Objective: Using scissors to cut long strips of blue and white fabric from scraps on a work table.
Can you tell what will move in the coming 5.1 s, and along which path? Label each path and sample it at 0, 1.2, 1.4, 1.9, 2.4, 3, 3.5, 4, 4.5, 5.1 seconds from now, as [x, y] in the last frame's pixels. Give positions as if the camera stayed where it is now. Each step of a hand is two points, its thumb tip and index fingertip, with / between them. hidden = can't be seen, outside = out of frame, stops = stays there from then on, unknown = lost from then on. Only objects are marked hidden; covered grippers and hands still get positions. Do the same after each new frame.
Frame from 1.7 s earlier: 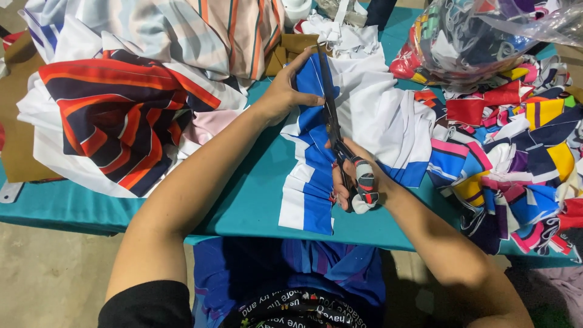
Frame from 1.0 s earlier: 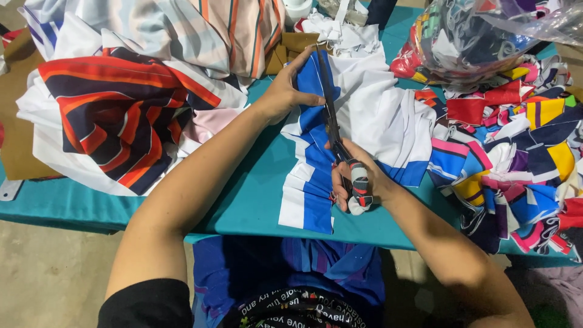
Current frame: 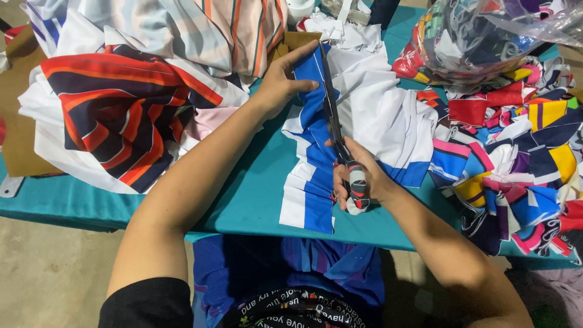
left hand: [316, 85]/[315, 43] [317, 91]/[314, 43] [315, 93]/[316, 43] [317, 97]/[317, 44] [293, 42]/[288, 66] [299, 45]/[304, 78] [301, 52]/[308, 36] [302, 74]/[311, 40] [321, 91]/[313, 39] [323, 94]/[315, 39]
right hand: [342, 174]/[326, 149] [333, 176]/[323, 148] [335, 184]/[323, 145] [330, 176]/[322, 145] [329, 182]/[320, 144] [329, 175]/[321, 144] [334, 158]/[319, 146] [338, 171]/[320, 148] [342, 149]/[322, 143] [332, 164]/[324, 144]

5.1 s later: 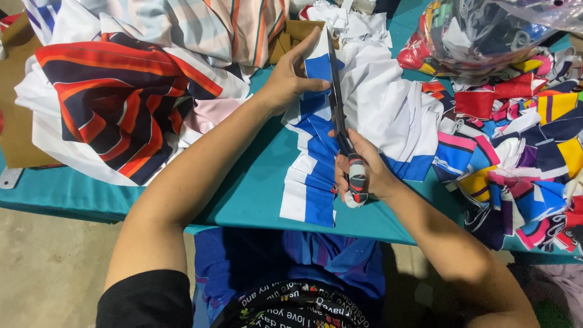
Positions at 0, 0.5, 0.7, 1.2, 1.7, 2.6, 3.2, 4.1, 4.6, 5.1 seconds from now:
large tailor's scissors: [341, 128] [340, 126] [338, 127] [336, 129] [339, 127] [338, 125] [340, 124] [370, 96] stops
long blue and white fabric strip: [312, 141] [312, 140] [312, 140] [311, 141] [311, 142] [312, 143] [312, 144] [311, 161] stops
left hand: [327, 87]/[319, 29] [327, 73]/[316, 26] [310, 41]/[319, 59] [310, 44]/[310, 51] [317, 48]/[316, 59] [321, 56]/[314, 69] [327, 64]/[330, 72] [346, 110]/[331, 111] [342, 112]/[332, 111] [342, 108]/[329, 110]
right hand: [335, 158]/[327, 138] [332, 158]/[326, 135] [331, 160]/[324, 139] [335, 164]/[324, 141] [342, 159]/[326, 139] [337, 159]/[325, 136] [334, 152]/[326, 129] [392, 100]/[378, 109] [352, 104]/[357, 95] [378, 195]/[381, 168]

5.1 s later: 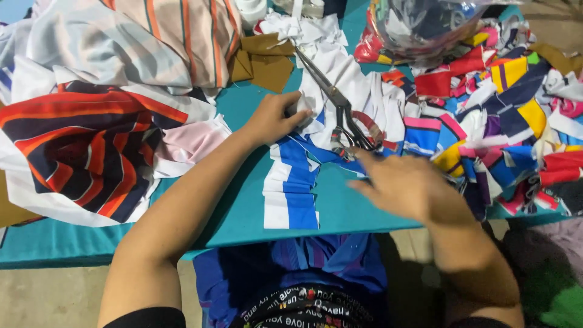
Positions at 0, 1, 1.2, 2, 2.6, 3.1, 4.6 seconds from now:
long blue and white fabric strip: [291, 169] [291, 183] [290, 175] [289, 168] [287, 191] [289, 198] [288, 182]
left hand: [307, 111]/[296, 116] [340, 143]/[340, 130] [309, 115]/[311, 109] [296, 100]/[294, 118] [320, 138]/[323, 124] [322, 140]/[325, 136] [310, 117]/[303, 118]
right hand: [357, 188]/[357, 161] [316, 123]/[327, 125] [316, 131]/[300, 112] [330, 113]/[305, 101] [279, 164]/[282, 144] [287, 169]/[292, 158] [283, 139]/[280, 124]

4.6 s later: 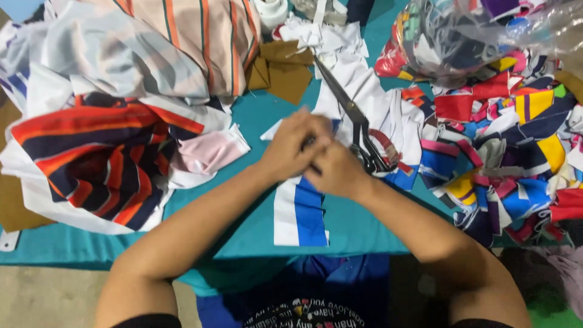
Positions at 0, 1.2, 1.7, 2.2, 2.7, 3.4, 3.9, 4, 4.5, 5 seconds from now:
long blue and white fabric strip: [300, 199] [301, 193] [303, 186] [299, 187] [302, 179] [289, 158] [299, 180] [299, 177] [290, 137] [329, 153]
left hand: [329, 140]/[321, 138] [356, 49]/[348, 47] [309, 155]/[300, 141] [299, 130]/[299, 131] [316, 138]/[308, 129] [281, 104]/[286, 120] [310, 145]/[324, 131] [311, 139]/[320, 120] [295, 124]/[298, 127] [304, 126]/[299, 146]
right hand: [299, 157]/[297, 142] [329, 126]/[338, 103] [326, 156]/[314, 123] [295, 156]/[302, 136] [338, 108]/[333, 116] [341, 98]/[353, 91] [326, 111]/[325, 130] [328, 106]/[326, 123] [393, 79]/[390, 81] [342, 102]/[333, 87]

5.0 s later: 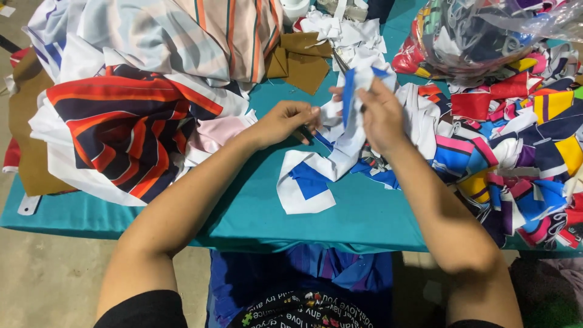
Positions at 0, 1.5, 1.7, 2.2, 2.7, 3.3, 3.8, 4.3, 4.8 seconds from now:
long blue and white fabric strip: [344, 141] [335, 138] [334, 137] [322, 139] [298, 122] [318, 117] [326, 89] [290, 110] [297, 122]
left hand: [322, 111]/[316, 132] [326, 136]/[324, 142] [321, 119]/[327, 111] [311, 94]/[325, 113] [290, 76]/[297, 67] [289, 46]/[309, 18] [237, 31]/[245, 0] [155, 22]/outside [154, 49]/[165, 4]
right hand: [361, 91]/[353, 77] [366, 88]/[360, 89] [355, 89]/[350, 83] [324, 131]/[320, 93] [300, 152]/[292, 141] [332, 186]/[318, 190] [425, 166]/[407, 164] [415, 169]/[411, 156] [438, 157]/[432, 150]

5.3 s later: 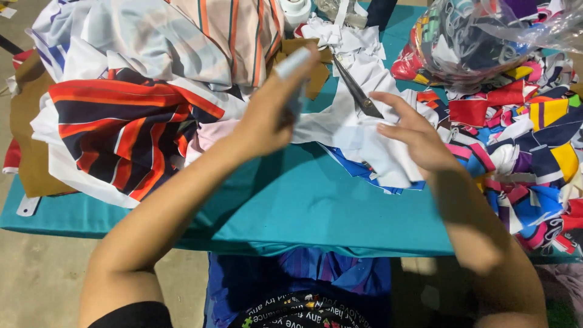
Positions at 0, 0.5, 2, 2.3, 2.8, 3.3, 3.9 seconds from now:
long blue and white fabric strip: [328, 129] [327, 131] [329, 134] [324, 127] [336, 117] [322, 126] [318, 131]
left hand: [284, 116]/[316, 60] [328, 128]/[335, 96] [316, 135]/[334, 116] [296, 107]/[312, 93] [309, 119]/[321, 109] [308, 104]/[305, 119] [308, 108]/[312, 106]
right hand: [378, 128]/[370, 100] [324, 132]/[323, 133] [330, 131]/[328, 106] [337, 132]/[335, 120] [384, 82]/[383, 83] [349, 105]/[355, 104] [326, 125]/[325, 123]

